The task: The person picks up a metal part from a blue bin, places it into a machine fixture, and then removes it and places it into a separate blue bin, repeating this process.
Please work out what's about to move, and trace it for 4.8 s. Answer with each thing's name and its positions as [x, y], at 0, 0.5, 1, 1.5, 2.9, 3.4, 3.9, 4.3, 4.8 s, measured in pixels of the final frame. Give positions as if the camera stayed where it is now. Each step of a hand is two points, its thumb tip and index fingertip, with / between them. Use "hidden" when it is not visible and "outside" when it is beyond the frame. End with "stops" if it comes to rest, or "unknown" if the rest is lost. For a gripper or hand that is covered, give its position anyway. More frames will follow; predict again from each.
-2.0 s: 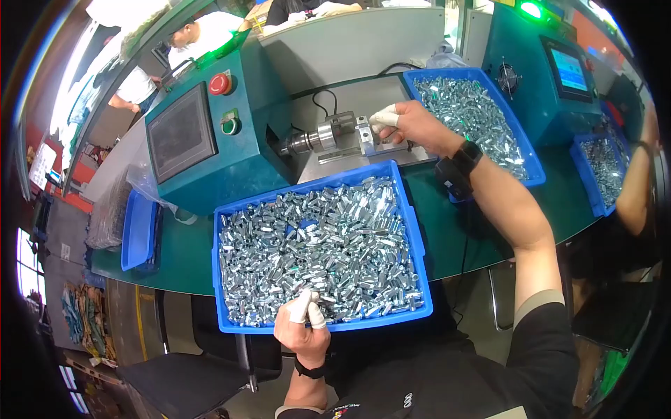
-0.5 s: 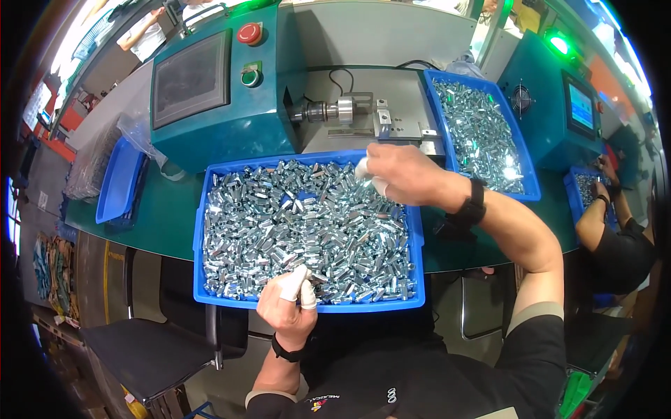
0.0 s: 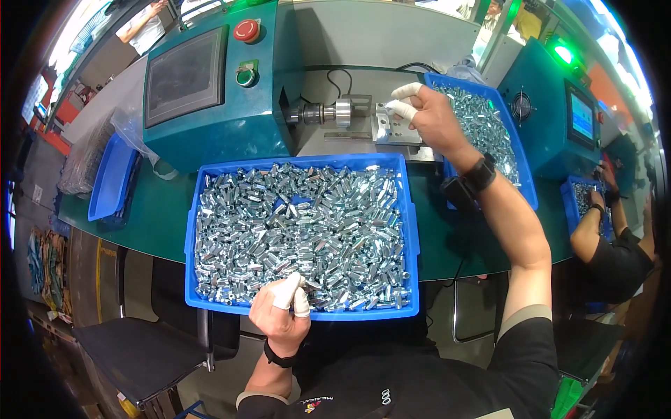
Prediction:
sliding metal fixture block: [383, 125] [383, 125] [382, 123] [364, 123] [379, 123] stops
small silver metal part: [384, 106] [378, 109] [385, 118] [367, 118] [377, 112] hidden hidden hidden hidden
small silver metal part: hidden hidden hidden hidden hidden hidden hidden [359, 188] [396, 102]
right hand: [392, 108]/[391, 100] [381, 112]/[383, 109] [391, 122]/[388, 116] [371, 129]/[366, 119] [377, 116]/[374, 119] [369, 108]/[383, 98] [444, 130]/[445, 115] [371, 192]/[358, 183] [395, 107]/[396, 96]

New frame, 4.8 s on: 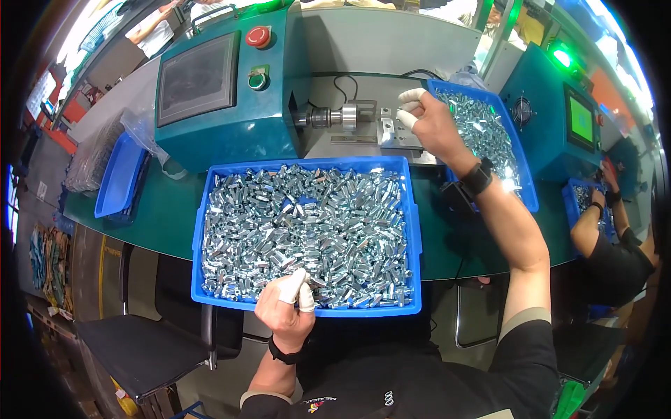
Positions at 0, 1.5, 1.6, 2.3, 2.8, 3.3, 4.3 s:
sliding metal fixture block: [386, 129] [386, 129] [386, 129] [375, 127] [364, 124] [363, 125] [386, 131]
small silver metal part: [399, 107] [387, 122] [387, 122] [378, 124] [366, 123] [365, 125] hidden
right hand: [399, 112]/[399, 101] [398, 123]/[394, 112] [397, 125]/[393, 115] [385, 133]/[377, 124] [376, 137]/[363, 124] [375, 136]/[362, 123] [372, 113]/[381, 95]

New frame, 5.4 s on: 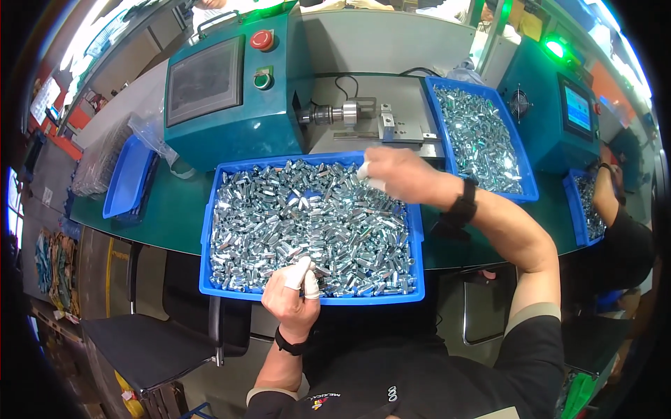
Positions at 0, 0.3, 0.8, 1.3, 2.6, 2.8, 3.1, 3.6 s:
sliding metal fixture block: [387, 124] [387, 124] [387, 124] [386, 123] [361, 123] [361, 124] [367, 123] [383, 128]
small silver metal part: [365, 181] [389, 108] [385, 109] [390, 119] [367, 120] [368, 121] [374, 120] hidden
right hand: [371, 182]/[369, 176] [392, 115]/[392, 108] [390, 111]/[388, 106] [394, 124]/[391, 118] [375, 135]/[365, 121] [375, 134]/[365, 121] [382, 125]/[375, 122] [372, 109]/[384, 91]

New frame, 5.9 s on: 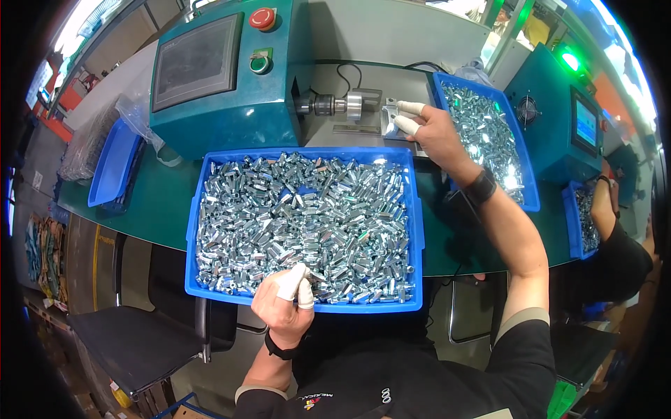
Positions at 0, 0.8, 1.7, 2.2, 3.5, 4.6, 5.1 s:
sliding metal fixture block: [389, 119] [368, 116] [365, 116] [385, 119] [388, 121] [388, 121] [373, 118]
small silver metal part: [393, 113] [373, 113] [370, 114] [391, 110] hidden hidden hidden
small silver metal part: hidden hidden hidden hidden [375, 198] [386, 106] [377, 113]
right hand: [398, 122]/[394, 110] [379, 123]/[371, 112] [382, 126]/[368, 114] [392, 108]/[385, 109] [390, 205]/[379, 195] [394, 121]/[396, 109] [382, 120]/[377, 112]

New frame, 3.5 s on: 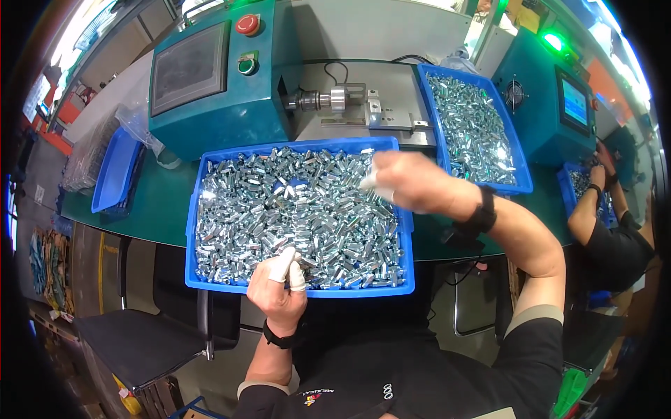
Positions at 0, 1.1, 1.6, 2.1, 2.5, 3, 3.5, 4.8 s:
sliding metal fixture block: [374, 110] [374, 110] [359, 109] [356, 106] [354, 107] [358, 106] [376, 111] [376, 111]
small silver metal part: [366, 185] [373, 98] [364, 105] [361, 105] [359, 106] [360, 105] hidden hidden
right hand: [380, 192]/[370, 182] [381, 111]/[384, 100] [369, 111]/[365, 104] [366, 120]/[357, 104] [366, 120]/[357, 104] [365, 112]/[359, 106] [362, 96]/[376, 82] [377, 180]/[375, 176]

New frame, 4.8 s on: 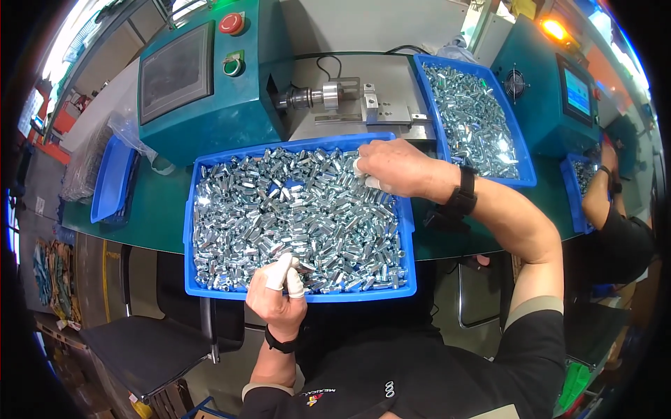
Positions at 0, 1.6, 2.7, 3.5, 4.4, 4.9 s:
sliding metal fixture block: [370, 105] [370, 105] [360, 105] [346, 104] [367, 107] [368, 103]
small silver metal part: [362, 178] [370, 90] [365, 100] [351, 102] [359, 88] hidden
right hand: [374, 177]/[371, 173] [379, 94]/[377, 86] [369, 111]/[366, 99] [357, 117]/[350, 102] [360, 92]/[364, 85] [410, 84]/[417, 78]

